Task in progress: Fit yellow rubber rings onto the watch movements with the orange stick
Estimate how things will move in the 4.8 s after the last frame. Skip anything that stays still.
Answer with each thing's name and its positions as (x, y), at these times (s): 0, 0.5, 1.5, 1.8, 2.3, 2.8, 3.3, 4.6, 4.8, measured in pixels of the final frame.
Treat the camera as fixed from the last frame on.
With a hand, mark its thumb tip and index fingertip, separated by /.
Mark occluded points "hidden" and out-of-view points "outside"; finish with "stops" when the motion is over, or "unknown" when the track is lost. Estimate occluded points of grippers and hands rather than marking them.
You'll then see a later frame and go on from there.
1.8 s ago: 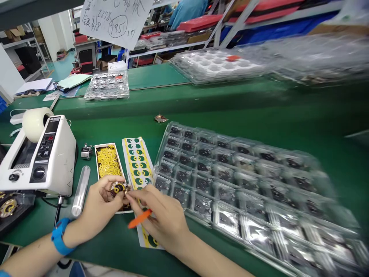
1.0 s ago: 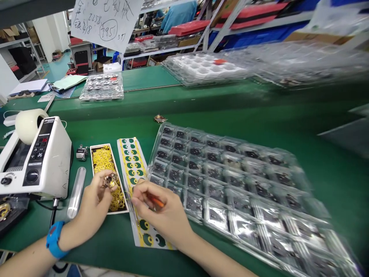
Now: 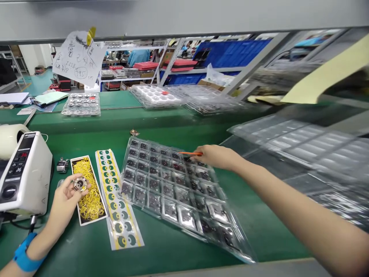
orange stick: (195, 154) (176, 160) (117, 215) (120, 216) (125, 189) (124, 190) (115, 198) (117, 211) (117, 211)
rose-gold watch case with movement: (80, 185) (87, 187) (94, 191) (94, 192) (99, 193) (101, 196) (99, 196) stops
left hand: (89, 189)/(82, 176) (94, 193)/(92, 179) (99, 198)/(97, 206) (99, 201)/(96, 208) (102, 201)/(103, 181) (104, 206)/(106, 186) (105, 200)/(103, 191) (104, 196)/(104, 193) (105, 199)/(103, 191)
right hand: (190, 153)/(195, 160) (170, 158)/(164, 162) (113, 199)/(94, 196) (112, 204)/(98, 204) (106, 191)/(106, 199) (105, 192)/(105, 199) (104, 194)/(104, 200) (104, 196)/(101, 195) (104, 197)/(100, 196)

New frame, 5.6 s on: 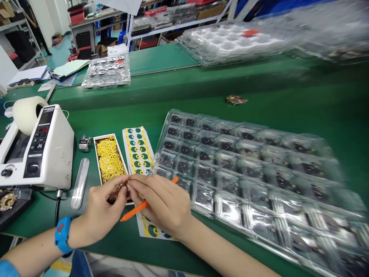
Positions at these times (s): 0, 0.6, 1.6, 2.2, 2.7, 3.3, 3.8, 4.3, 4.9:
left hand: (125, 188)/(131, 177) (132, 189)/(132, 178) (125, 190)/(133, 180) (127, 191)/(133, 181) (125, 189)/(130, 178) (129, 188)/(129, 177) (125, 189)/(130, 179) (124, 191)/(131, 181) (131, 185)/(124, 187)

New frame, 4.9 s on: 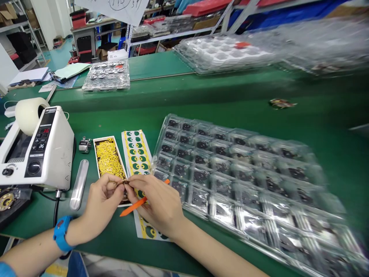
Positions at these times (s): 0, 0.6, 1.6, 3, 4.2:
orange stick: (144, 200) (159, 210) (165, 187) (156, 193) (145, 191)
rose-gold watch case with movement: (122, 184) (115, 188) (115, 184) (124, 204) (129, 206)
round metal watch back: hidden (115, 186) (115, 183) (125, 195) (127, 200)
left hand: (130, 186)/(123, 188) (129, 189)/(119, 188) (128, 183)/(119, 191) (25, 195)/(30, 208) (123, 199)/(119, 216)
right hand: (131, 185)/(128, 189) (134, 189)/(129, 192) (136, 179)/(144, 205) (135, 201)/(134, 199) (136, 197)/(137, 206)

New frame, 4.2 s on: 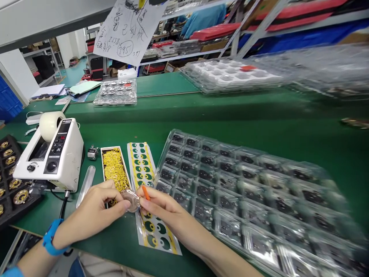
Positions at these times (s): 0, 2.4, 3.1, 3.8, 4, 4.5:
orange stick: (146, 193) (170, 170) (162, 198) (156, 212) (152, 209) (177, 209)
rose-gold watch case with movement: (130, 201) (140, 126) stops
rose-gold watch case with movement: hidden hidden (116, 176) (118, 180) (120, 182) (116, 185)
right hand: (137, 196)/(138, 207) (158, 161)/(151, 178) (141, 190)/(132, 191) (138, 198)/(124, 189) (136, 197)/(123, 188) (153, 192)/(139, 188)

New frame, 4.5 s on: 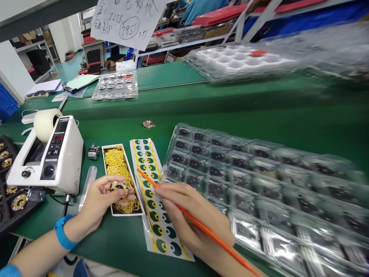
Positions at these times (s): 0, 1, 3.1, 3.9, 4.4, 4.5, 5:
orange stick: (193, 219) (145, 215) hidden (164, 239) (167, 188) (166, 188) (161, 189)
rose-gold watch case with movement: (119, 189) (124, 194) (124, 193) (128, 196) (131, 189) stops
round metal watch back: hidden hidden hidden (133, 209) (133, 191) stops
left hand: (130, 191)/(126, 180) (130, 200)/(132, 187) (129, 191)/(132, 191) (131, 198)/(126, 208) (129, 197)/(134, 176) (129, 198)/(134, 177) (131, 198)/(137, 180)
right hand: (162, 198)/(147, 194) (138, 197)/(132, 197) unknown

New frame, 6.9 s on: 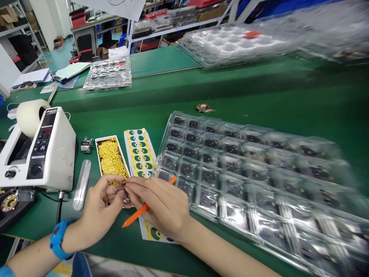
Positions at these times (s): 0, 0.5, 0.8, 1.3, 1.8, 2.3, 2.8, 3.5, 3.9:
orange stick: (146, 205) (145, 204) (144, 202) (149, 202) (148, 202) (148, 198) (159, 194) (151, 189) (147, 183)
rose-gold watch case with movement: (119, 186) (119, 186) (119, 186) (114, 190) (117, 187) (122, 186) (124, 184) (128, 191) (128, 189)
round metal watch back: hidden hidden hidden (114, 188) (117, 185) (120, 185) (123, 185) (127, 191) (127, 189)
left hand: (130, 190)/(125, 184) (127, 192)/(125, 185) (130, 189)/(123, 184) (129, 192)/(120, 190) (129, 190)/(122, 193) (116, 189)/(127, 178) (17, 200)/(33, 202) (114, 189)/(108, 208) (125, 186)/(118, 203)
right hand: (132, 190)/(124, 188) (130, 191)/(124, 190) (131, 188)/(124, 188) (131, 188)/(129, 196) (126, 189)/(139, 205) (125, 183)/(138, 200) (128, 193)/(131, 202) (136, 188)/(138, 196) (136, 187)/(140, 198)

